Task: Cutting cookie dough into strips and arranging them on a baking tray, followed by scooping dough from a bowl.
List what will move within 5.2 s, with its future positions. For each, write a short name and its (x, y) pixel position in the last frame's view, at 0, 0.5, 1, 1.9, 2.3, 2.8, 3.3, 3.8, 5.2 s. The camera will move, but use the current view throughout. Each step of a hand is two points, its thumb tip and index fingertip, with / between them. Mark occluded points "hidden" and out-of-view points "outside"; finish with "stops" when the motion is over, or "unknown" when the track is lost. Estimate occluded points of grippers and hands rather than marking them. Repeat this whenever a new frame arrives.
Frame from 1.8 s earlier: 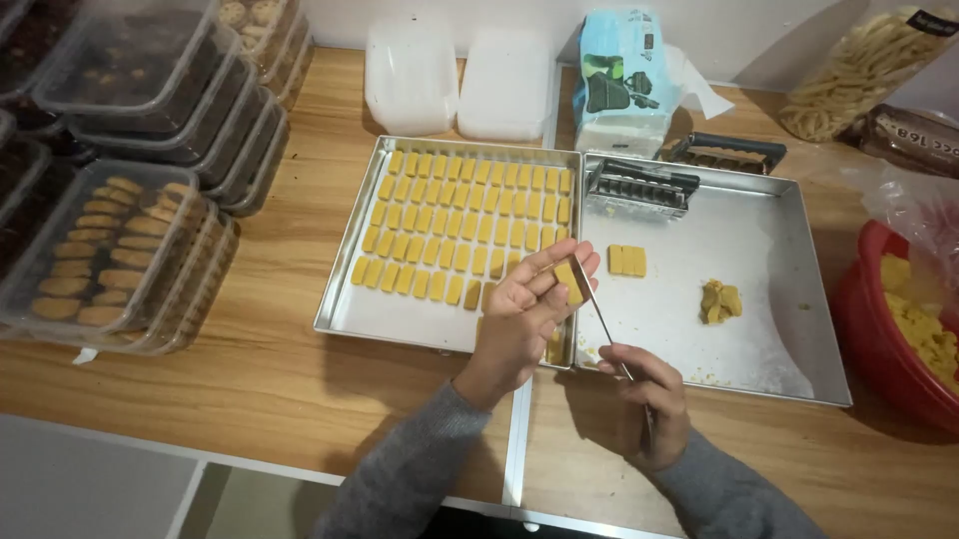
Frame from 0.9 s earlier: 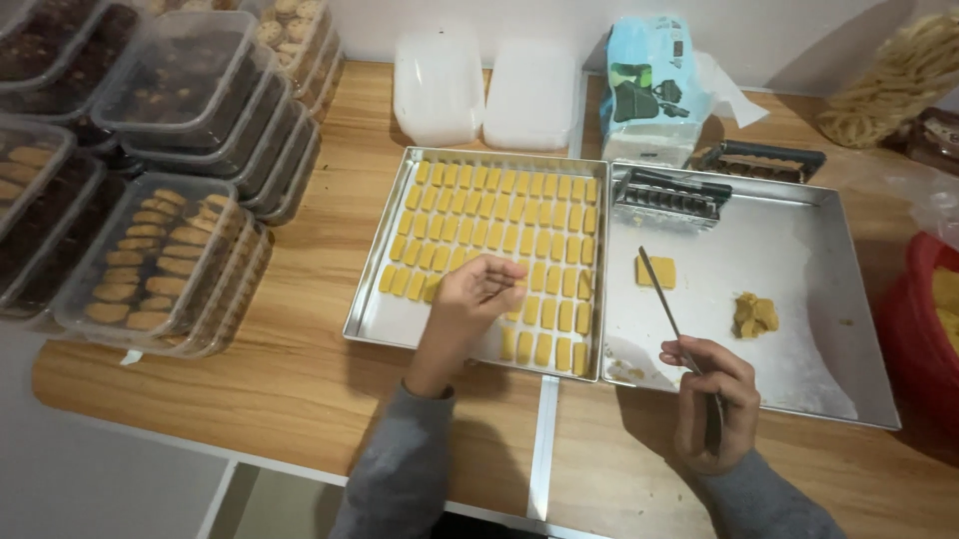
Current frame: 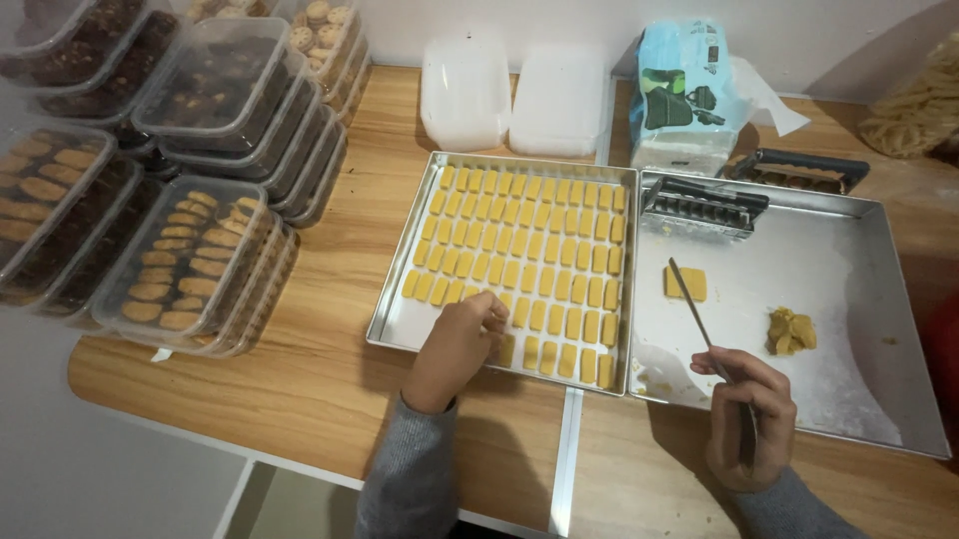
metal spoon: (713, 356) (716, 356) (717, 356) (756, 374) (742, 379) (735, 374) (745, 368) (732, 367) (661, 398)
yellow dough strip: (700, 284) (700, 284) (700, 284) (700, 284) (700, 284) (700, 284) (700, 284) (703, 281) (618, 316)
left hand: (488, 336)/(505, 328) (513, 341)/(510, 330) (508, 337)/(512, 340) (518, 301)/(515, 308) (669, 412)/(654, 390) (661, 375)/(650, 395) (664, 377)/(647, 401) (667, 381)/(650, 399) (622, 311)/(621, 320)
right hand: (724, 386)/(714, 396) (728, 384)/(724, 394) (731, 387)/(730, 391) (757, 410)/(744, 380) (720, 402)/(731, 373) (726, 387)/(724, 369) (735, 384)/(735, 366) (716, 385)/(724, 367) (664, 458)/(663, 437)

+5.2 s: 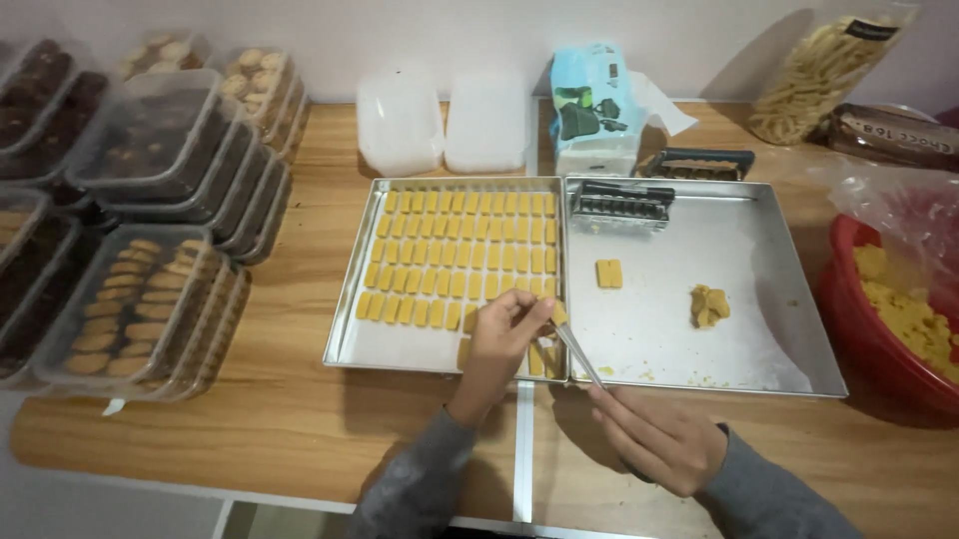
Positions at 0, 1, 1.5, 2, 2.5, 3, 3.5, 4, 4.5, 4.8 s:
metal spoon: (593, 377) (665, 371) (668, 370) (667, 342) (627, 375) (607, 382) (606, 370) (591, 374) stops
yellow dough strip: (556, 311) (563, 329) (565, 333) (536, 297) (536, 298) (527, 291) (535, 295) (546, 300) (540, 307) (539, 306)
left hand: (551, 304)/(553, 314) (566, 343)/(570, 316) (565, 346)/(572, 318) (539, 313)/(537, 280) (539, 309)/(537, 281) (532, 306)/(525, 277) (536, 308)/(533, 279) (546, 316)/(536, 275) (533, 305)/(535, 285) (533, 305)/(533, 288)
right hand: (602, 431)/(599, 412) (671, 380)/(662, 380) (680, 381)/(667, 378) (691, 356)/(681, 350) (650, 390)/(636, 386) (652, 420)/(616, 405) (626, 407)/(620, 391) (567, 450)/(596, 404) (558, 457)/(594, 401) (566, 447)/(598, 407)

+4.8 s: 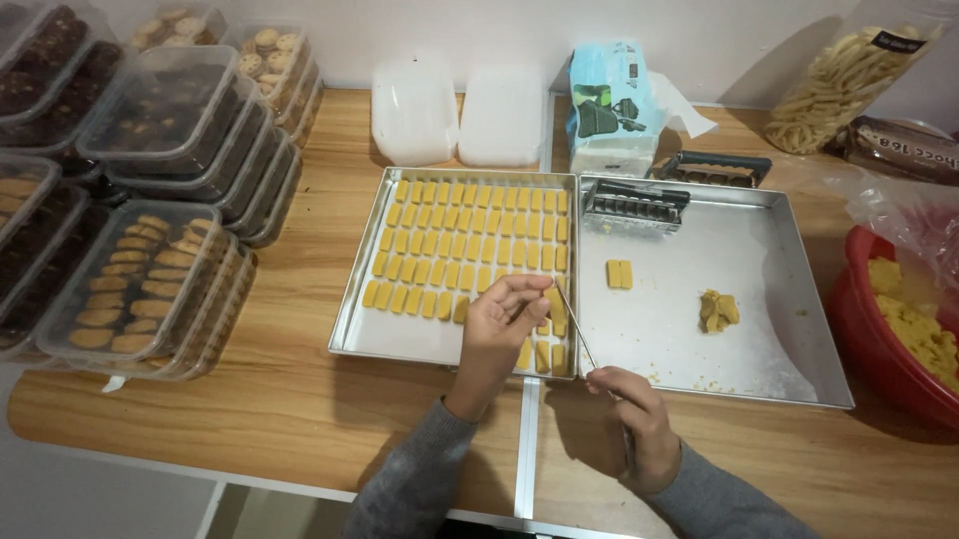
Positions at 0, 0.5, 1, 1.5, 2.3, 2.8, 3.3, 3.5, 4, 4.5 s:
metal spoon: (598, 374) (673, 347) (673, 345) (674, 341) (673, 339) (673, 337) (693, 333) (698, 322) (672, 354) (664, 354)
yellow dough strip: (553, 302) (561, 310) (570, 315) (477, 306) (453, 343) stops
left hand: (548, 300)/(548, 284) (553, 309)/(564, 290) (568, 322)/(576, 296) (476, 302)/(476, 288) (454, 331)/(457, 332) (446, 328)/(455, 325) (441, 331)/(454, 325) (454, 310)/(451, 312) (623, 372)/(622, 381) (608, 363)/(603, 384)
right hand: (572, 446)/(607, 407) (672, 357)/(699, 357) (677, 353)/(703, 352) (682, 349)/(710, 350) (682, 349)/(707, 351) (685, 349)/(710, 349) (699, 342)/(721, 346) (711, 329)/(709, 322) (670, 401)/(670, 364) (666, 372)/(659, 357)

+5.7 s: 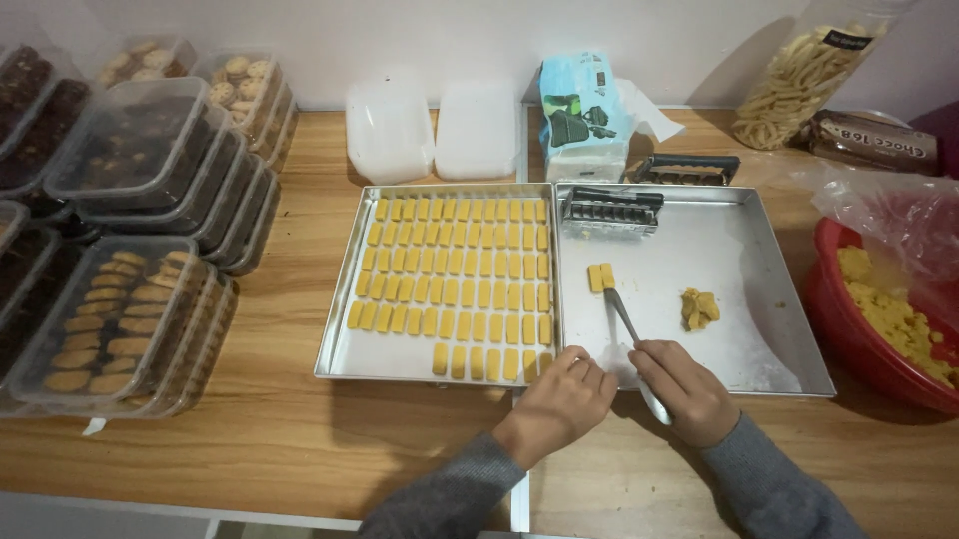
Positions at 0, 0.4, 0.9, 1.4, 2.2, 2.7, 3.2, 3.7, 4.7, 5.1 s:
metal spoon: (637, 347) (631, 331) (625, 344) (587, 368) (594, 369) (594, 369) (631, 350) (640, 338) (647, 336) (650, 336)
yellow dough strip: (608, 277) (608, 271) (591, 268) (538, 303) (539, 297) (541, 304) (478, 311) (424, 347) (421, 358) (424, 358)
left hand: (597, 387)/(597, 384) (597, 387)/(595, 385) (582, 338)/(588, 327) (530, 301)/(533, 297) (548, 314)/(533, 283) (540, 309)/(534, 287) (478, 301)/(480, 291) (438, 334)/(426, 327) (412, 357)/(420, 343) (425, 362)/(419, 348)
right hand: (630, 375)/(632, 354) (621, 375)/(624, 331) (624, 381)/(626, 353) (601, 422)/(594, 408) (586, 433)/(603, 396) (584, 435)/(601, 394) (645, 373)/(639, 363) (656, 359)/(648, 357) (664, 353)/(657, 354) (666, 353)/(659, 353)

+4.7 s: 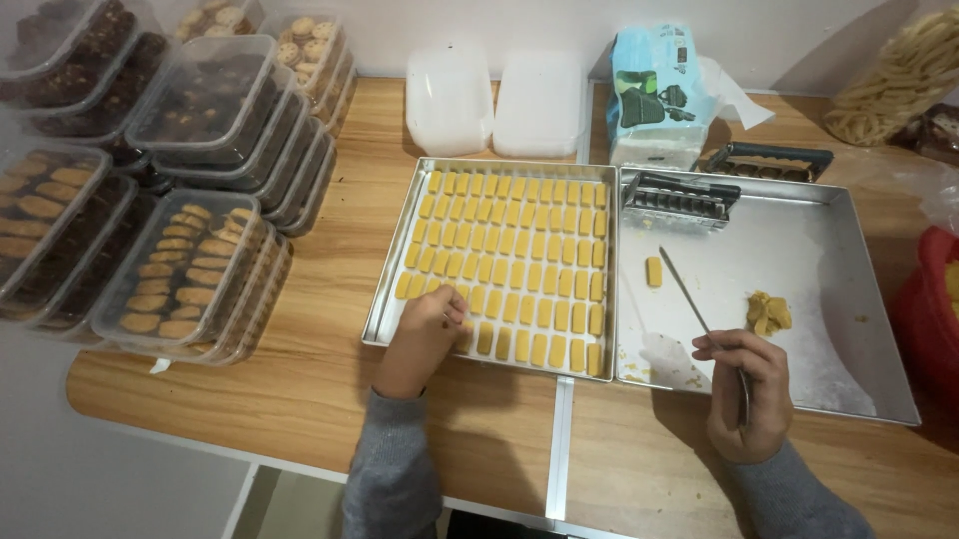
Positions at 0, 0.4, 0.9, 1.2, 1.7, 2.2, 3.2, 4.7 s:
metal spoon: (710, 337) (713, 337) (728, 334) (744, 334) (695, 365) (686, 349) (681, 339) (681, 356)
yellow dough strip: (653, 273) (653, 273) (653, 273) (653, 273) (653, 273) (659, 269) (657, 267) (575, 291)
left hand: (455, 333)/(464, 320) (468, 340)/(464, 325) (463, 334)/(467, 324) (494, 351)/(519, 305) (644, 370)/(648, 379) (644, 364)/(642, 382) (640, 380)/(645, 379) (572, 285)/(561, 273)
right hand: (727, 357)/(720, 357) (729, 357)/(722, 357) (743, 359)/(737, 356) (769, 368)/(747, 346) (692, 387)/(691, 373) (683, 371)/(679, 357) (657, 380)/(669, 351) (699, 383)/(691, 381)

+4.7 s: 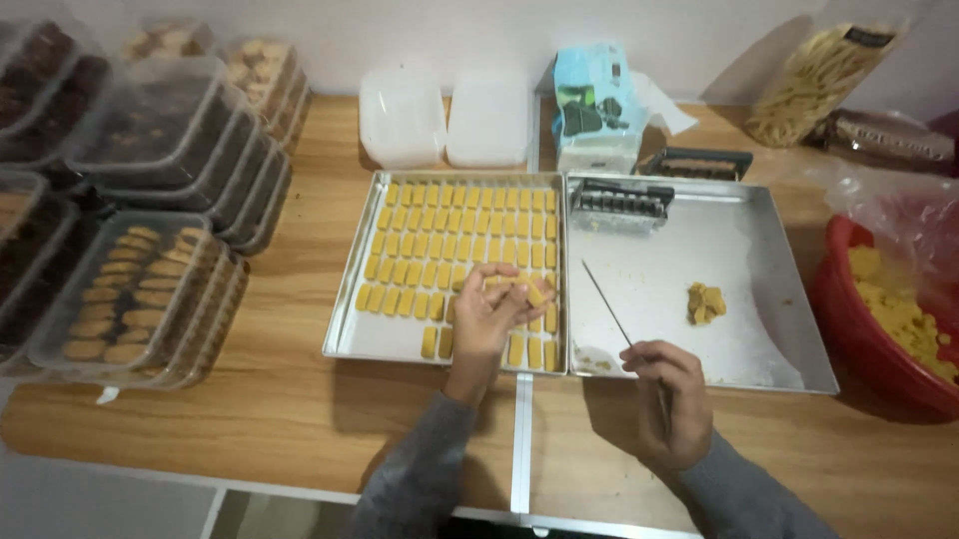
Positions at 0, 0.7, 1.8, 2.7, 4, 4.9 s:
metal spoon: (631, 347) (608, 363) (606, 361) (654, 342) (611, 377) (655, 343)
yellow dough strip: (532, 293) (544, 288) (540, 286) (556, 306) (551, 302) (568, 314)
left hand: (527, 287)/(517, 276) (551, 299)/(537, 270) (548, 296)/(537, 268) (563, 312)/(568, 289) (555, 307)/(560, 289) (570, 321)/(568, 305)
right hand: (649, 372)/(641, 370) (621, 378)/(616, 383) (622, 381)/(610, 381) (681, 351)/(682, 340) (632, 424)/(628, 407) (682, 349)/(685, 338)

